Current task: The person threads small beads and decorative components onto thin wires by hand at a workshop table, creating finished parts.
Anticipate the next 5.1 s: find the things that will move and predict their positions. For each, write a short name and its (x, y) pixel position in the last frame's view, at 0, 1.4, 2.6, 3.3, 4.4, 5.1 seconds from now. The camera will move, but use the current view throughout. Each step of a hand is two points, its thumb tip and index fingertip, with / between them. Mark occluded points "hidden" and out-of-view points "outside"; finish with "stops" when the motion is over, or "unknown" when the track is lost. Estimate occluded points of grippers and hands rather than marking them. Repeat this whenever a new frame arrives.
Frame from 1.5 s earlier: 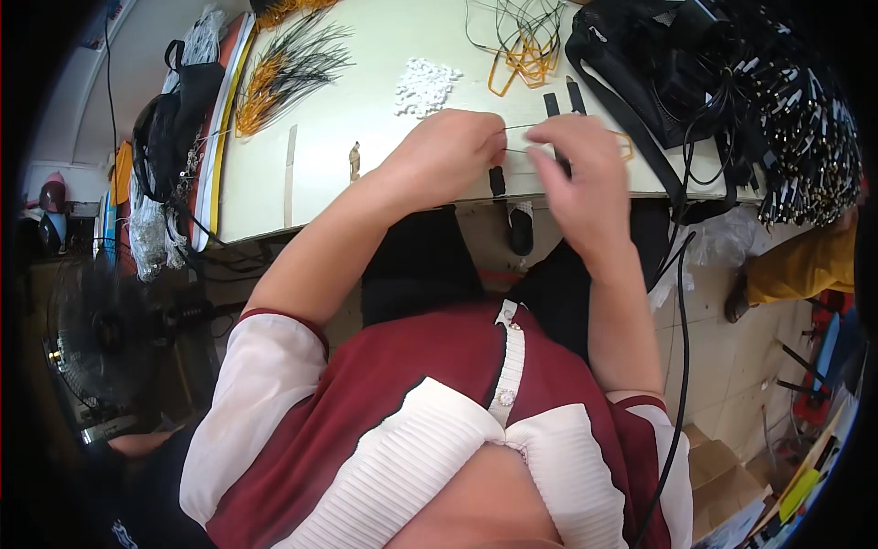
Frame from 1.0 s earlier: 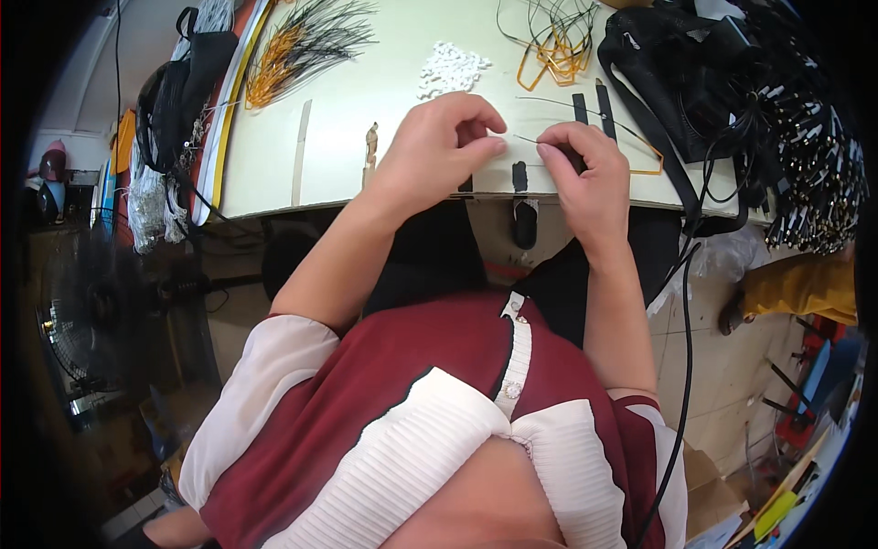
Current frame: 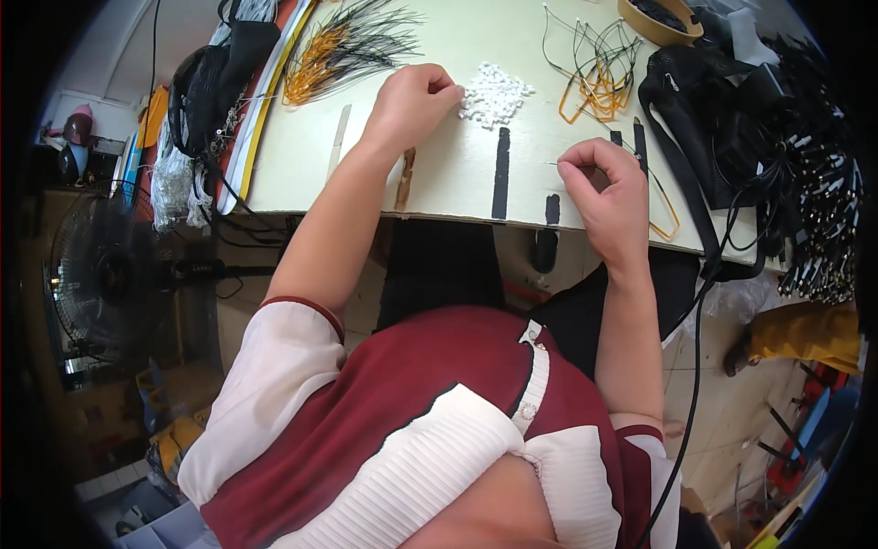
black and orange cord: (672, 235) (673, 238) (675, 246) (679, 244) (651, 255) (610, 294)
left hand: (458, 95)/(448, 96) (442, 85)/(430, 84) (541, 151)/(551, 149) (541, 159)/(549, 151) stops
right hand: (567, 166)/(570, 167) (567, 173)/(572, 174) (573, 166)/(580, 172) (572, 169)/(578, 175) (674, 164)/(678, 149) (594, 170)/(594, 164)

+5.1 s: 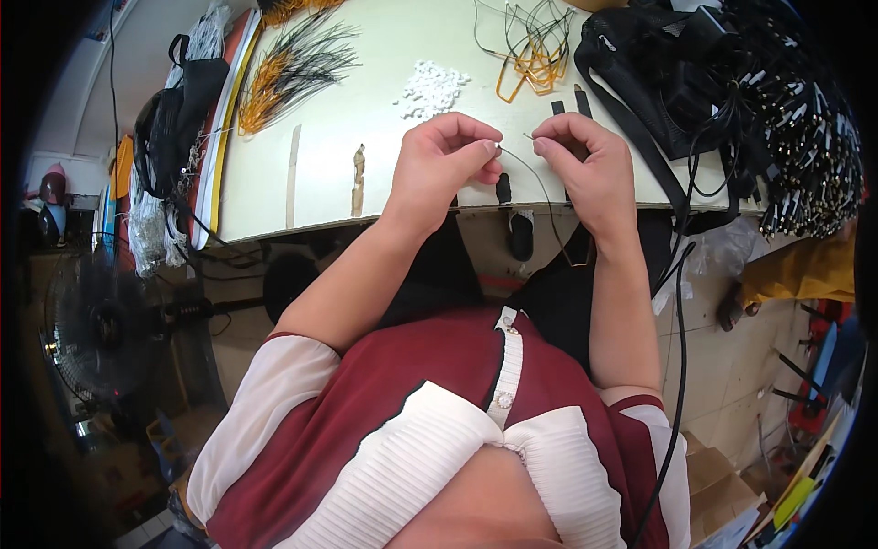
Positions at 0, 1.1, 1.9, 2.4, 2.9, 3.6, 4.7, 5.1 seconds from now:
black and orange cord: (579, 264) (549, 292) (563, 304) (569, 294) (572, 291) (559, 278) (543, 78) hidden
left hand: (490, 143)/(496, 139) (489, 146)/(496, 138) (490, 146)/(496, 135) (489, 143)/(494, 133) (487, 147)/(492, 142) (487, 147)/(493, 138) (259, 88)/(253, 92) (232, 70)/(239, 71)
right hand: (540, 143)/(540, 138) (514, 157)/(519, 162) (509, 157)/(512, 165) (509, 148)/(514, 155) (508, 154)/(508, 158) (513, 161)/(513, 138) (552, 60)/(551, 50) (545, 58)/(545, 50)

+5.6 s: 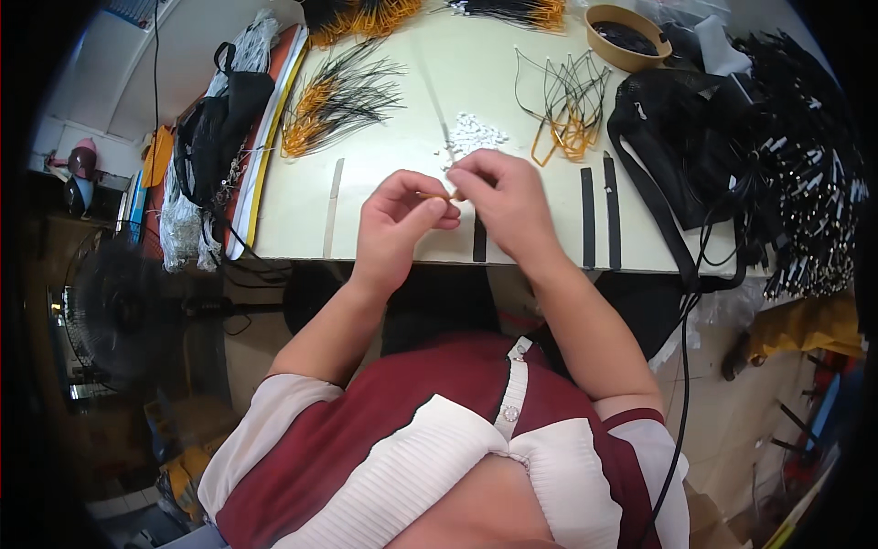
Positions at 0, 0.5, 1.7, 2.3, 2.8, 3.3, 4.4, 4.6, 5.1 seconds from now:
black and orange cord: (450, 198) (620, 218) (642, 236) (648, 237) (648, 238) stops
small white bead: hidden hidden hidden hidden (499, 195) (501, 194) (510, 199) (512, 201) (522, 203)
left hand: (435, 199)/(437, 190) (500, 202)/(508, 181) (497, 206)/(494, 210) (435, 149)/(433, 144) (489, 189)/(497, 186) (493, 192)/(499, 185) (504, 197)/(517, 189) (505, 201)/(519, 192) (513, 203)/(525, 193)
right hand: (461, 172)/(461, 178) (634, 198)/(636, 204) (521, 210)/(522, 207) (529, 206)/(532, 206) (530, 209)/(534, 210) stops

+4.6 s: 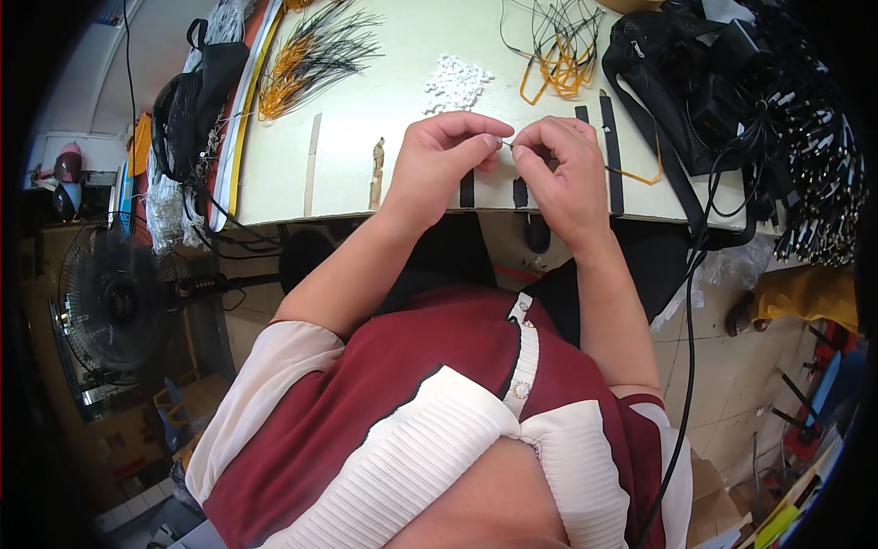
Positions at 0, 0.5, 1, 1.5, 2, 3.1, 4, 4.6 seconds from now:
black and orange cord: (654, 181) (660, 182) (656, 188) (614, 218) (611, 225) (623, 218) (630, 219) (627, 232)
small white bead: (499, 140) (511, 143) (501, 139) (511, 125) (502, 115) (501, 140) (511, 148) (517, 150)
left hand: (492, 140)/(506, 131) (501, 143)/(514, 132) (496, 139)/(503, 132) (510, 125)/(514, 110) (501, 113)/(504, 105) (491, 135)/(499, 131) (496, 136)/(507, 144) (508, 144)/(508, 147)
right hand: (520, 151)/(526, 152) (523, 148)/(529, 151) (664, 116)/(670, 113) (616, 152)/(619, 150) (607, 157)/(609, 154) (530, 150)/(535, 153) (534, 158)/(532, 160) (535, 161)/(533, 162)

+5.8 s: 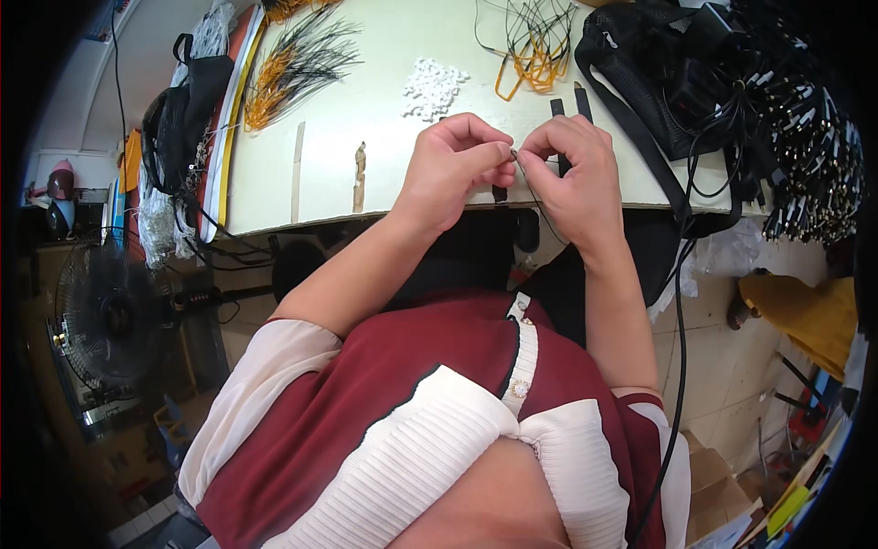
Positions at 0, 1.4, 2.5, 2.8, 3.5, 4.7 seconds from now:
black and orange cord: (558, 235) (625, 240) (526, 153) (555, 160) hidden hidden
left hand: (503, 145)/(505, 140) (508, 153)/(509, 150) (395, 61)/(400, 55) (398, 43)/(400, 42) (251, 97)/(249, 94) (265, 89)/(265, 83)
right hand: (530, 155)/(537, 155) (525, 155)/(534, 158) (547, 99)/(552, 77) (541, 99)/(533, 90) (576, 25)/(592, 23) (585, 103)/(586, 88)

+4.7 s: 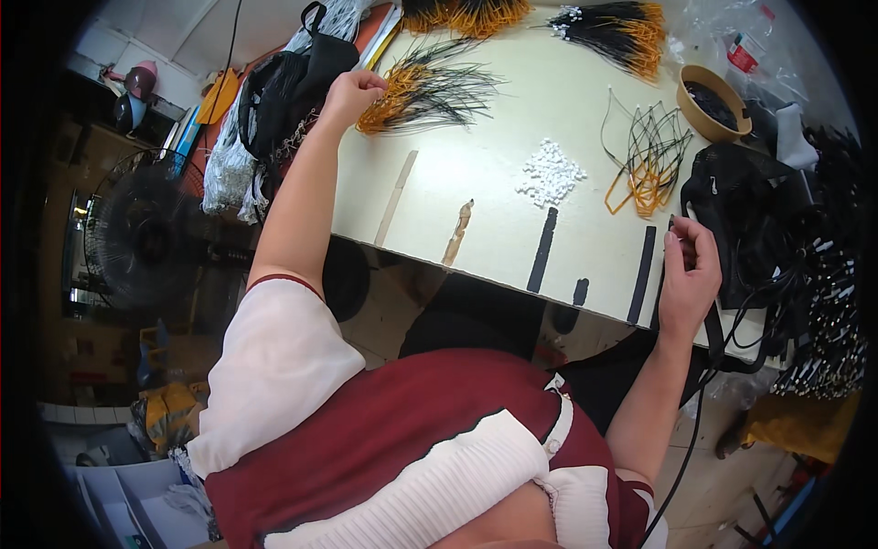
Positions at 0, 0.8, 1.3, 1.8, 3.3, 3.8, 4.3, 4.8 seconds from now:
black and orange cord: hidden hidden hidden hidden (448, 61) (698, 251) (675, 282) (696, 304)
left hand: (381, 95)/(383, 89) (404, 38)/(397, 41) (409, 84)/(414, 85) (396, 86)/(398, 82) (457, 126)/(447, 82) (457, 101)/(458, 79) (545, 160)/(555, 149) (546, 169)/(550, 164)

